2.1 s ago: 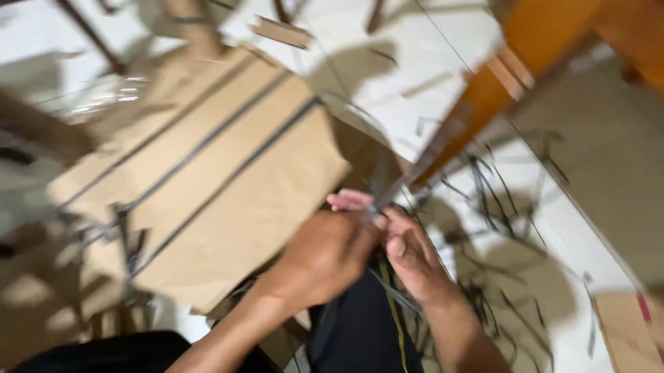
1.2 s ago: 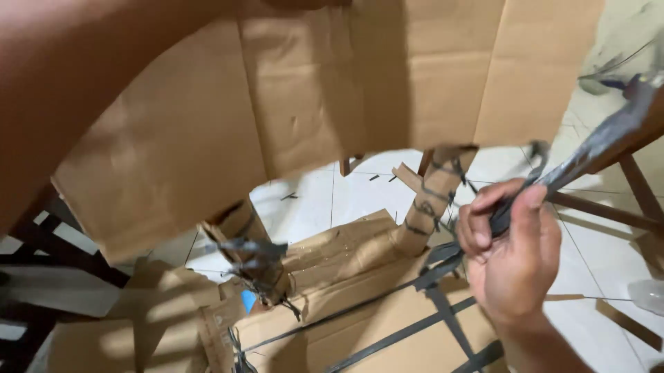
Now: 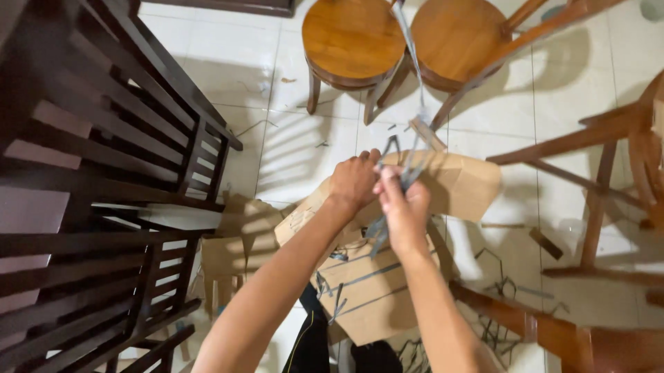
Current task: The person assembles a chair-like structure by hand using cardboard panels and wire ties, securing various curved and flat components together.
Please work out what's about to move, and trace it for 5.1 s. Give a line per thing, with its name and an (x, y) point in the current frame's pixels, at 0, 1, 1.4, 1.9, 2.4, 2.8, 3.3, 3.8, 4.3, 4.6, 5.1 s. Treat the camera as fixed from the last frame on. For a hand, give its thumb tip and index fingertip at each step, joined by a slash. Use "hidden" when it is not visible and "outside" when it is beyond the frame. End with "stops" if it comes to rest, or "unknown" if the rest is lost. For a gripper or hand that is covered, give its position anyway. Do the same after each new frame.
curved cardboard panel: (425, 178) (396, 177) (396, 177) (396, 177) (396, 177) (399, 179) (402, 183) (400, 185) (365, 161) (359, 158) (359, 158)
bunch of gray ties: (399, 192) (408, 268) (384, 290) (407, 269) (407, 269) (407, 269) (407, 269) (407, 269) (407, 269) hidden hidden
gray tie strip: hidden (334, 169) (328, 171) (306, 225) (323, 214) (323, 222) (325, 225) (322, 207) (286, 185) (295, 174) (301, 192)
left hand: (378, 179)/(370, 165) (316, 177)/(326, 181) (310, 184)/(321, 191) (265, 171)/(283, 187) (307, 152)/(321, 163) (326, 190)/(328, 190) (326, 195)/(328, 196) (317, 170)/(322, 183) (282, 159)/(295, 172) (264, 156)/(287, 166) (294, 187)/(298, 176)
right hand: (389, 172)/(383, 173) (401, 262)/(389, 256) (403, 264)/(413, 260) (343, 257)/(336, 257) (355, 252)/(350, 256) (355, 232)/(353, 226) (364, 222)/(363, 219) (372, 225)/(370, 226) (293, 207)/(299, 197) (308, 194)/(307, 195) (305, 194)/(298, 195)

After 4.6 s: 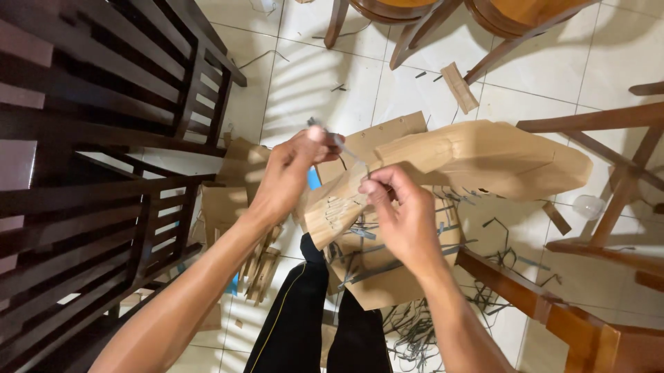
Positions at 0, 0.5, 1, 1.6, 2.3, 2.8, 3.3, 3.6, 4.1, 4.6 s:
gray tie strip: (353, 157) (360, 182) (352, 183) (346, 186) (334, 162) (351, 189) (345, 173) (354, 174) (363, 182) (358, 157)
left hand: (318, 132)/(340, 143) (354, 178)/(363, 166) (339, 181)/(351, 174) (340, 181)/(335, 187) (332, 164)/(336, 165) (344, 195)/(351, 202) (351, 184)/(357, 189) (357, 183)/(366, 191) (368, 187)/(376, 189) (373, 178)/(356, 182)
right hand: (365, 183)/(364, 185) (360, 182)/(352, 182) (359, 188)/(352, 188) (357, 185)/(349, 179) (351, 177)/(348, 172) (346, 167)/(347, 170) (335, 164)/(339, 166) (339, 153)/(340, 159) (344, 153)/(342, 156) (355, 145)/(351, 148)

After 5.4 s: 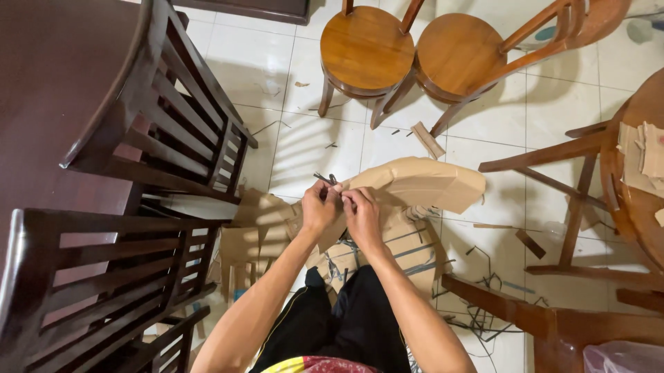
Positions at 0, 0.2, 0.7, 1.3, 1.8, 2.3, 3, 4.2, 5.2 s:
gray tie strip: (332, 183) (335, 187) (348, 195) (343, 198) (343, 194) (342, 194) (340, 205) (334, 196) (339, 191)
left hand: (337, 188)/(336, 192) (338, 190)/(330, 188) (352, 197)/(351, 195) (339, 199)/(336, 199) (347, 186)/(342, 200) (333, 177)/(336, 178) (320, 176)/(321, 177) (326, 197)/(327, 198) (337, 202)/(337, 193)
right hand: (345, 200)/(341, 195) (344, 199)/(344, 195) (347, 202)/(343, 201) (342, 203)/(343, 204) (345, 196)/(346, 195) (344, 199)/(344, 199) (353, 222)/(351, 220) (344, 189)/(343, 185) (339, 193)/(341, 193)

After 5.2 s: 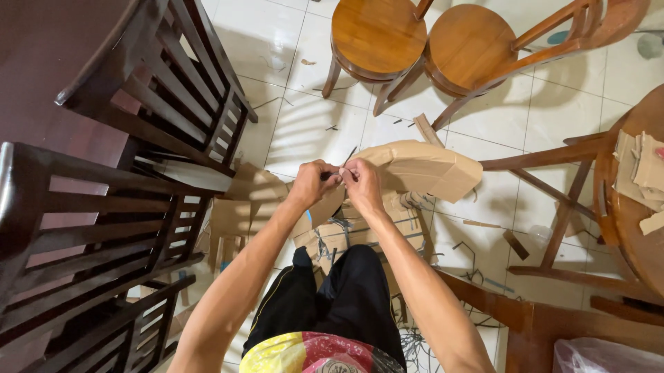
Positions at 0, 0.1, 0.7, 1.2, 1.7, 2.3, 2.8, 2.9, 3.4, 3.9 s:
left hand: (338, 180)/(339, 171) (337, 179)/(339, 173) (339, 176)/(336, 174) (335, 182)/(333, 178) (340, 177)/(336, 180) (337, 179)/(335, 180) (338, 184)/(331, 184) (338, 186)/(331, 184) (346, 190)/(334, 165) (345, 191)/(331, 163)
right hand: (342, 170)/(344, 170) (342, 170)/(344, 168) (346, 175)/(341, 173) (345, 177)/(342, 177) (345, 176)/(342, 176) (338, 169)/(339, 170) (345, 162)/(348, 164) (345, 162)/(349, 165) (382, 181)/(386, 178) (337, 246)/(341, 245)

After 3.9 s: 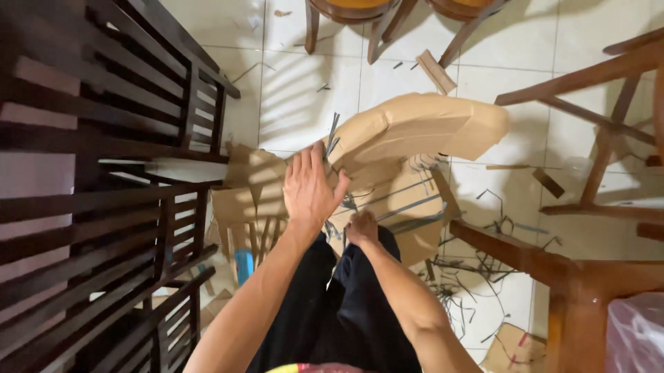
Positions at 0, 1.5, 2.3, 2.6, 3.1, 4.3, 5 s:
curved cardboard panel: (399, 130) (410, 149) stops
gray tie strip: hidden (361, 205) (392, 178) (395, 182) (400, 189) (395, 153) (394, 145)
left hand: (342, 175)/(318, 142) (350, 152)/(354, 148) (383, 94)/(378, 56) (388, 135)/(387, 87) (395, 144)/(403, 140) (392, 145)/(392, 139) (391, 120)/(385, 120)
right hand: (348, 223)/(352, 220) (370, 179)/(369, 178) (398, 209)/(393, 202) (394, 210)/(386, 196) (403, 216)/(392, 208) (401, 122)/(397, 136) (392, 131)/(394, 135)

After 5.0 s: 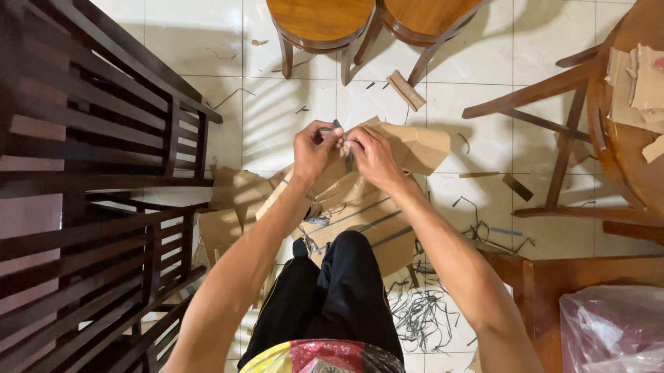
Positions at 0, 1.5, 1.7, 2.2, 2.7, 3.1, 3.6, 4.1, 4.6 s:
left hand: (341, 132)/(336, 132) (334, 134)/(333, 142) (341, 131)/(331, 142) (342, 133)/(342, 140) (336, 132)/(335, 134) (338, 129)/(339, 130) (343, 143)/(346, 140) (345, 142)/(341, 144) (333, 151)/(334, 143)
right hand: (346, 142)/(348, 145) (341, 146)/(339, 145) (345, 148)/(345, 141) (352, 140)/(343, 141) (350, 159)/(345, 159) (354, 158)/(344, 160) (356, 140)/(357, 143) (344, 151)/(346, 146) (350, 142)/(349, 144)

